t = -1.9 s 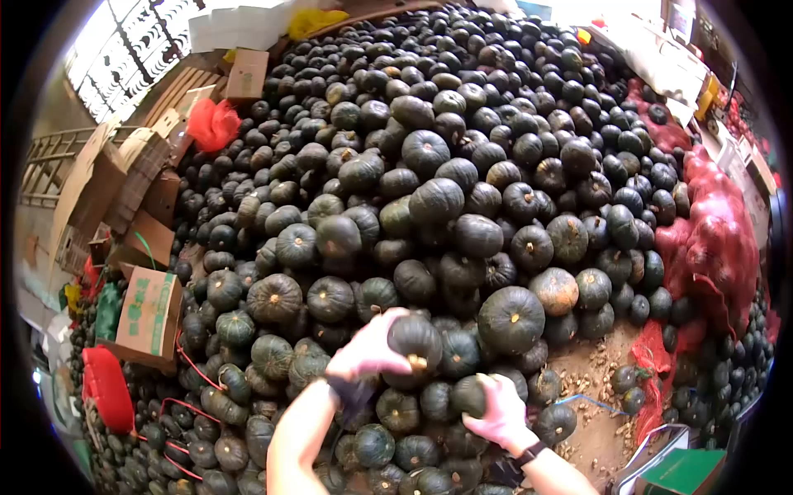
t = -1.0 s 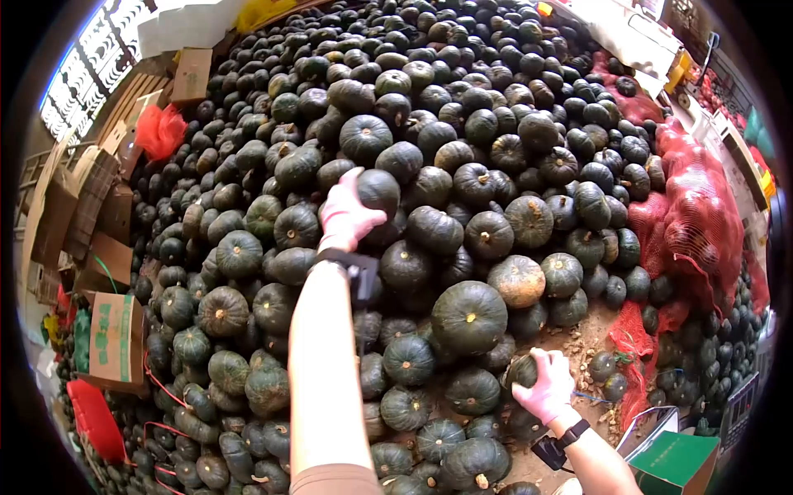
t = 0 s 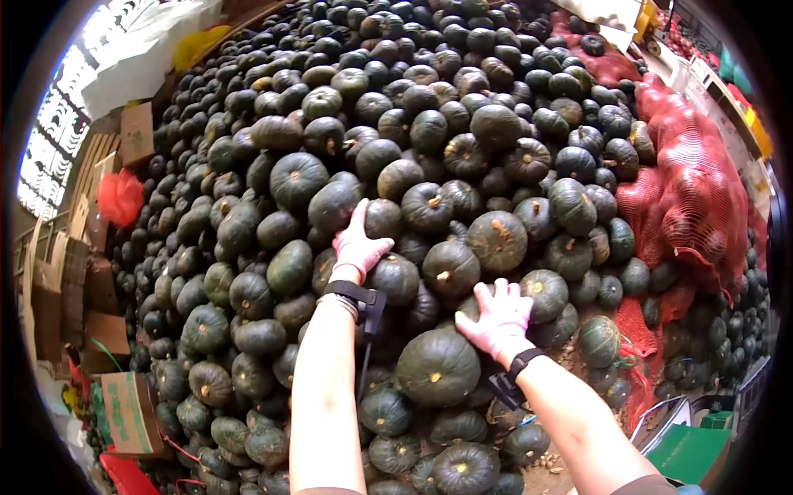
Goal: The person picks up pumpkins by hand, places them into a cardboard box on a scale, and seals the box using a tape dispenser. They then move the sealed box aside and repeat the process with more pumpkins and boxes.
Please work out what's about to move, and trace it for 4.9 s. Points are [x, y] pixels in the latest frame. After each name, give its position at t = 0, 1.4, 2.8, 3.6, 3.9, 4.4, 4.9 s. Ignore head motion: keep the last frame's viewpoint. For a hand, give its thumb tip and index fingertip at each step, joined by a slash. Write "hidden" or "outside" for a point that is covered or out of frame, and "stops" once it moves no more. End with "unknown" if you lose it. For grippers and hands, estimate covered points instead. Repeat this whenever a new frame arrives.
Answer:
dark ribbed pumpkin: [378, 220] [404, 323] stops
olive green pumpkin: [400, 181] [400, 181] [401, 183] [402, 258] [402, 258] [402, 258] hidden
dark green pumpkin: [378, 161] [378, 161] [378, 161] [380, 158] [382, 164] [298, 138] [306, 187]
large green pumpkin: hidden hidden [427, 159] [427, 159] [427, 159] [427, 159] [420, 176]
left hand: [390, 241]/[361, 197] [301, 167]/[294, 173] [423, 178]/[398, 156] [399, 176]/[377, 163] [396, 172]/[376, 135] [387, 138]/[382, 153] [409, 170]/[403, 178]

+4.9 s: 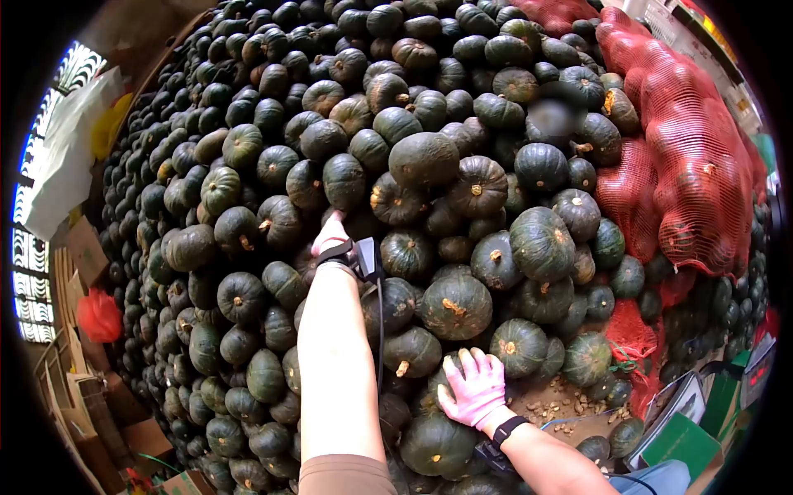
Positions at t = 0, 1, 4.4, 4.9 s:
large green pumpkin: [356, 229] [309, 380] hidden hidden
left hand: [343, 218]/[342, 224] [313, 371]/[294, 332] unknown

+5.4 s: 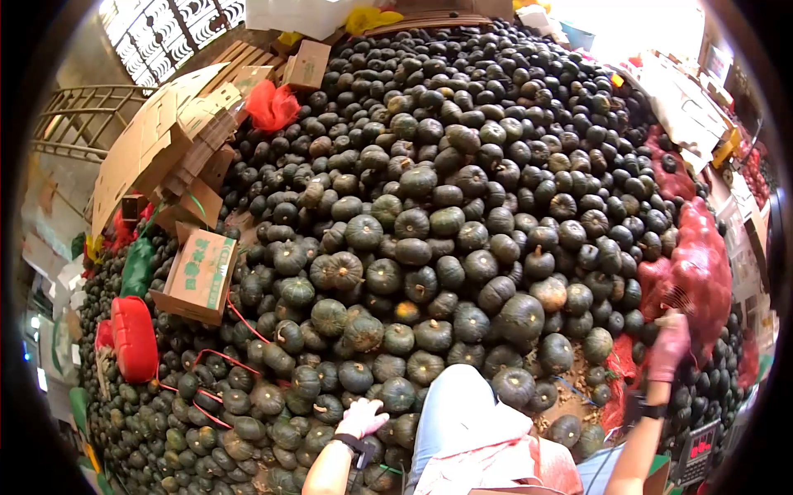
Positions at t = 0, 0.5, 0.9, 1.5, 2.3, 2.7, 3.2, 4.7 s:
green round pumpkin: [418, 182] [418, 182] [425, 176] [513, 360] hidden hidden hidden hidden
dark green pumpkin: hidden hidden hidden hidden [448, 153] [481, 245] hidden hidden
left hand: [387, 414]/[379, 400] [401, 217]/[385, 211] [423, 166]/[404, 175] [511, 358]/[514, 339] [453, 164]/[445, 145] [477, 246]/[476, 232] [503, 352]/[502, 350] [483, 178]/[473, 173]
right hand: [670, 315]/[668, 317] [499, 301]/[516, 291] [500, 304]/[515, 294] [504, 300]/[514, 292] stops

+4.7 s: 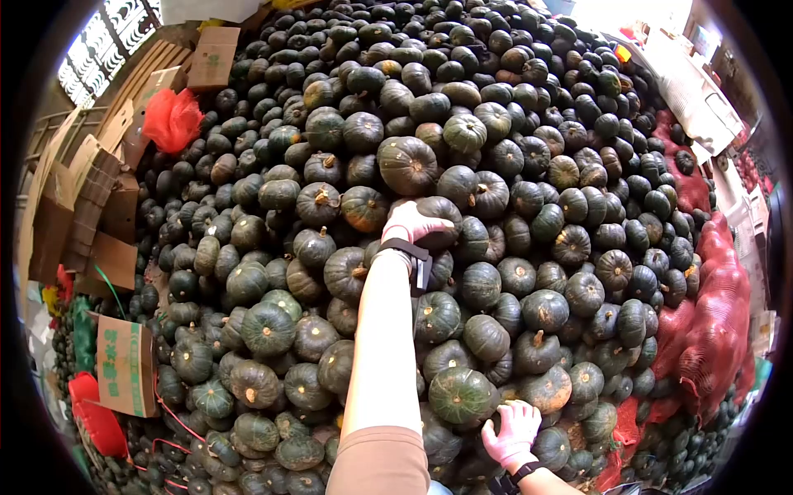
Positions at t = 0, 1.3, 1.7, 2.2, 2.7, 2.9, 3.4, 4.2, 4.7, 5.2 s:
dark ribbed pumpkin: [434, 223] [476, 291] stops
orange and green mottled pumpkin: hidden [408, 223] [415, 219] [453, 249] [458, 443] [455, 482] stops
dark pumpkin with thick stem: [351, 272] [351, 272] [351, 272] [351, 272] [351, 272] [350, 274] [335, 352] hidden hidden hidden
grey-green ribbed pumpkin: [269, 329] [269, 329] [269, 329] [269, 329] [269, 329] [269, 329] [269, 329] [274, 317] [397, 371] [403, 444]
left hand: [453, 224]/[434, 208] [388, 252]/[392, 235] [423, 221]/[391, 223] [438, 275]/[412, 237] [405, 427]/[397, 394] [341, 290]/[332, 272] [328, 376]/[326, 337] [275, 324]/[249, 316] [398, 415]/[391, 386] outside/[352, 483]

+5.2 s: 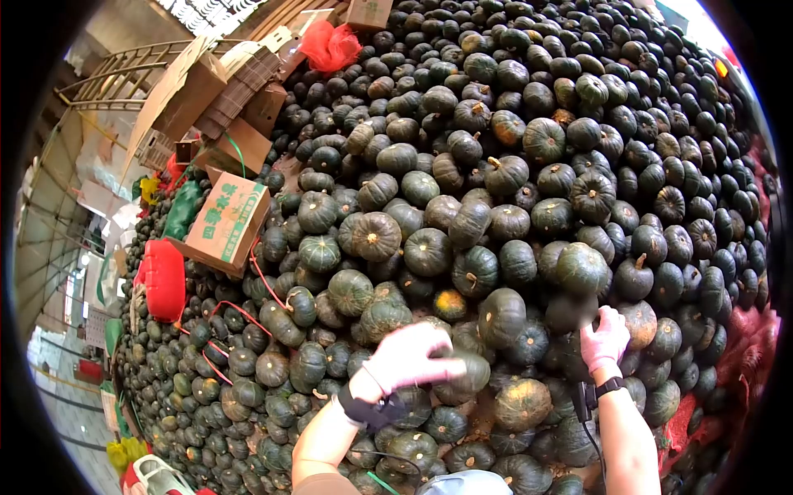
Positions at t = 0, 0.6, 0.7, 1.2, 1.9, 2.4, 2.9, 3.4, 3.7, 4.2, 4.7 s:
brownish pumpkin with stem: [375, 236] [382, 262] [383, 266] [451, 305] [451, 317] [451, 317] [451, 317] [451, 317] hidden hidden hidden
left hand: [453, 366]/[445, 334] [371, 239]/[362, 241] [378, 249]/[373, 246] [469, 348]/[469, 324] [434, 211]/[424, 227] [514, 445]/[550, 402] [438, 463]/[441, 440] outside outside [515, 478]/[501, 456] outside/[527, 461]
right hand: [586, 318]/[597, 310] [587, 318]/[597, 312] [587, 318]/[597, 312] [587, 317]/[597, 313] [589, 317]/[598, 311] [586, 316]/[596, 312] [581, 323]/[598, 315] outside unknown

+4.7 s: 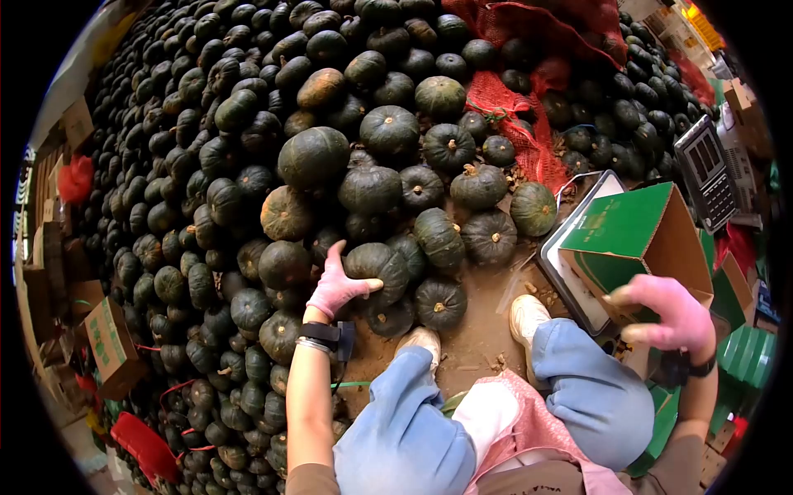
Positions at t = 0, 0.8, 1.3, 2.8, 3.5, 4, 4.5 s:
green cardboard box: [638, 247] [638, 247] [641, 274] [642, 266] stops
dark ribbed pumpkin with tan stem: [375, 273] [729, 284] [620, 260] hidden [669, 250] [669, 250] hidden
dark green ribbed pumpkin: [440, 302] [440, 302] hidden [537, 251] [652, 296] [641, 286] [641, 286]
flat dark green pumpkin: [390, 314] [390, 314] hidden [440, 306] [433, 308] [444, 317] [539, 291]
left hand: [374, 278]/[348, 245] [637, 278]/[649, 202] [640, 273]/[640, 228] [438, 318]/[427, 272] [442, 322]/[434, 273] [467, 329]/[447, 281] [544, 322]/[556, 230]
right hand: [624, 337]/[614, 299] [729, 308]/[725, 266] [622, 274]/[620, 249] [534, 260]/[510, 246] [652, 293]/[656, 284] [652, 282]/[653, 268] [562, 313]/[578, 249]

